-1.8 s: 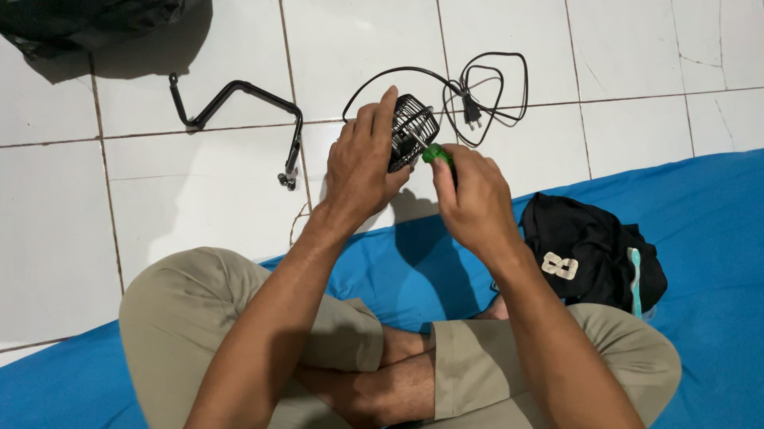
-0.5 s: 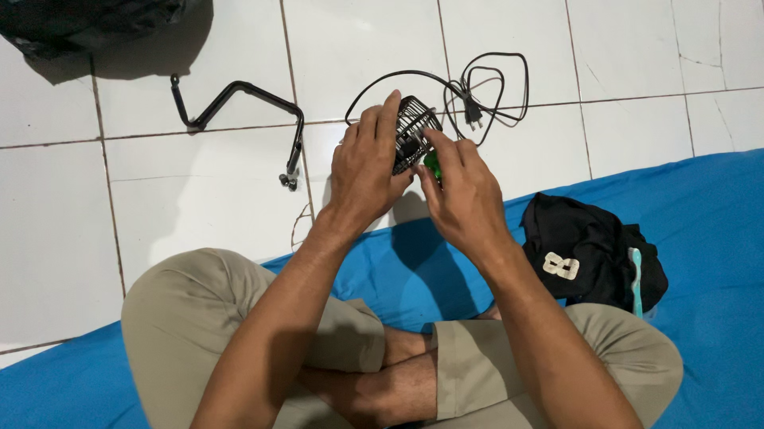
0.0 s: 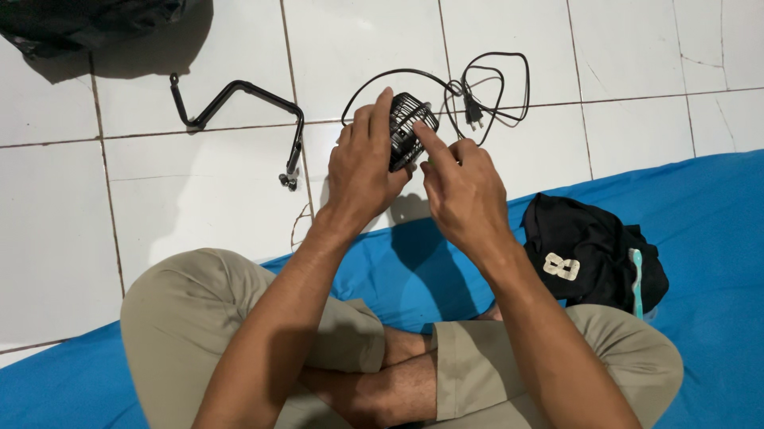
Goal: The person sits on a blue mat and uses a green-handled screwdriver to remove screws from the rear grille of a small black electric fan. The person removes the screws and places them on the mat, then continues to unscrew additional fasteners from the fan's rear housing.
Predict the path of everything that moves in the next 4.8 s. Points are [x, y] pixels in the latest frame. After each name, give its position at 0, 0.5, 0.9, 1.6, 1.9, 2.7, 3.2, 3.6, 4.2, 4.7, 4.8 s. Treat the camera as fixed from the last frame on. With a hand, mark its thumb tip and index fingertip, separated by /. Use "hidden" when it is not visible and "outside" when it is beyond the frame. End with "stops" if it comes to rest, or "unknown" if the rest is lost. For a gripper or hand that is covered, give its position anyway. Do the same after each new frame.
small black electric fan: [402, 131] [389, 126] [387, 127] [375, 130] [374, 130] [372, 132] [372, 132] [373, 130] [406, 127] [400, 173] [401, 177]
green-handled screwdriver: [455, 180] [472, 193] [470, 196] [477, 205] [472, 200] [469, 193] [475, 188] [449, 170] [479, 153] [446, 167] [439, 173]
left hand: [407, 173]/[384, 93] [404, 161]/[363, 85] [402, 159]/[356, 81] [396, 150]/[339, 81] [396, 148]/[336, 81] [392, 145]/[329, 84] [391, 144]/[328, 86] [380, 132]/[335, 97] [382, 145]/[349, 109] [384, 215]/[392, 125] [385, 218]/[393, 134]
right hand: [426, 170]/[418, 127] [465, 199]/[454, 180] [458, 198]/[454, 181] [459, 200]/[452, 182] [457, 200]/[453, 177] [454, 197]/[453, 169] [458, 181]/[465, 176] [436, 167]/[442, 159] [436, 154]/[455, 130] [404, 207]/[426, 127] [406, 213]/[425, 134]

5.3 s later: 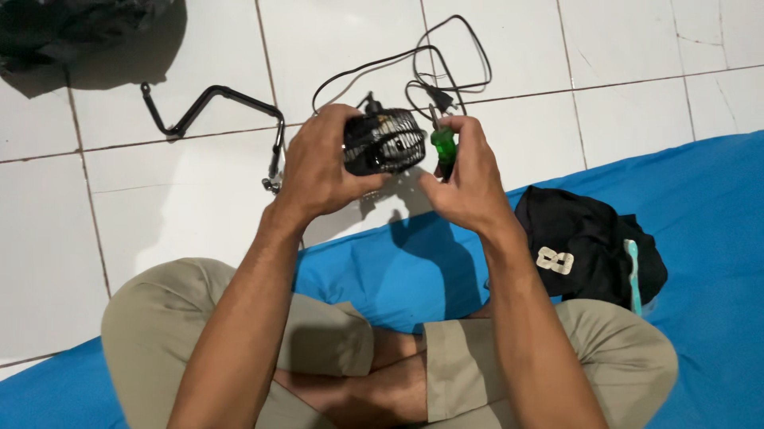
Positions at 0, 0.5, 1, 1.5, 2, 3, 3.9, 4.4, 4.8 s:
small black electric fan: [382, 142] [372, 126] [375, 124] [378, 126] [386, 128] [393, 126] [389, 133] stops
green-handled screwdriver: [444, 147] [416, 157] [399, 160] [397, 159] [403, 165] [406, 162] [410, 157] [410, 154] [423, 152]
left hand: [384, 179]/[359, 116] [386, 159]/[341, 106] [385, 155]/[350, 87] [394, 157]/[351, 92] [391, 174]/[367, 92] [395, 164]/[383, 91] [402, 171]/[391, 101] [402, 172]/[395, 105] [394, 174]/[390, 107]
right hand: [423, 173]/[445, 128] [406, 178]/[419, 136] [394, 175]/[399, 143] [396, 173]/[393, 147] [416, 149]/[382, 173] [422, 145]/[400, 178] [424, 137]/[399, 170] [411, 144]/[410, 176] [407, 154]/[418, 158]

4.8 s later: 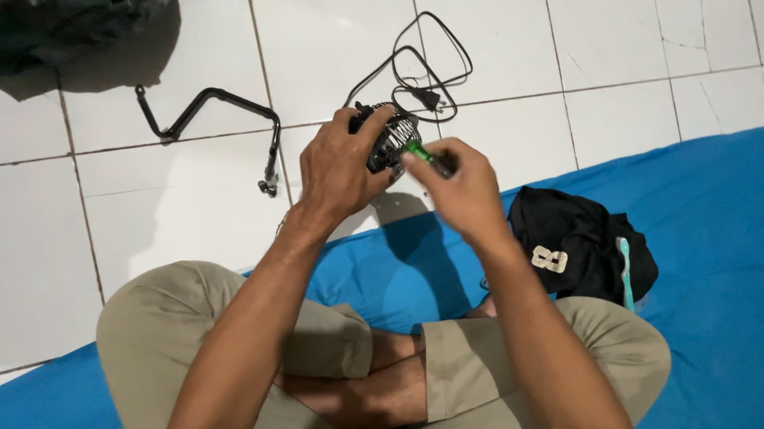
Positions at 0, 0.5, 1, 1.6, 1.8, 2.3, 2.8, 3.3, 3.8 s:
green-handled screwdriver: [419, 151] [410, 164] [410, 156] [405, 164] [407, 157] [406, 152] [405, 160] [411, 162] [403, 158]
left hand: [390, 174]/[385, 107] [399, 168]/[385, 105] [395, 168]/[385, 105] [397, 170]/[387, 105] [396, 171]/[388, 104] [400, 161]/[373, 97] [398, 167]/[369, 93] [402, 176]/[389, 105] [396, 171]/[390, 105]
right hand: [404, 154]/[414, 157] [428, 149]/[395, 169] [418, 156]/[412, 161] [421, 146]/[399, 181] [407, 150]/[405, 173] [408, 153]/[406, 164] [420, 149]/[393, 169] [426, 147]/[401, 176] [403, 150]/[390, 173]

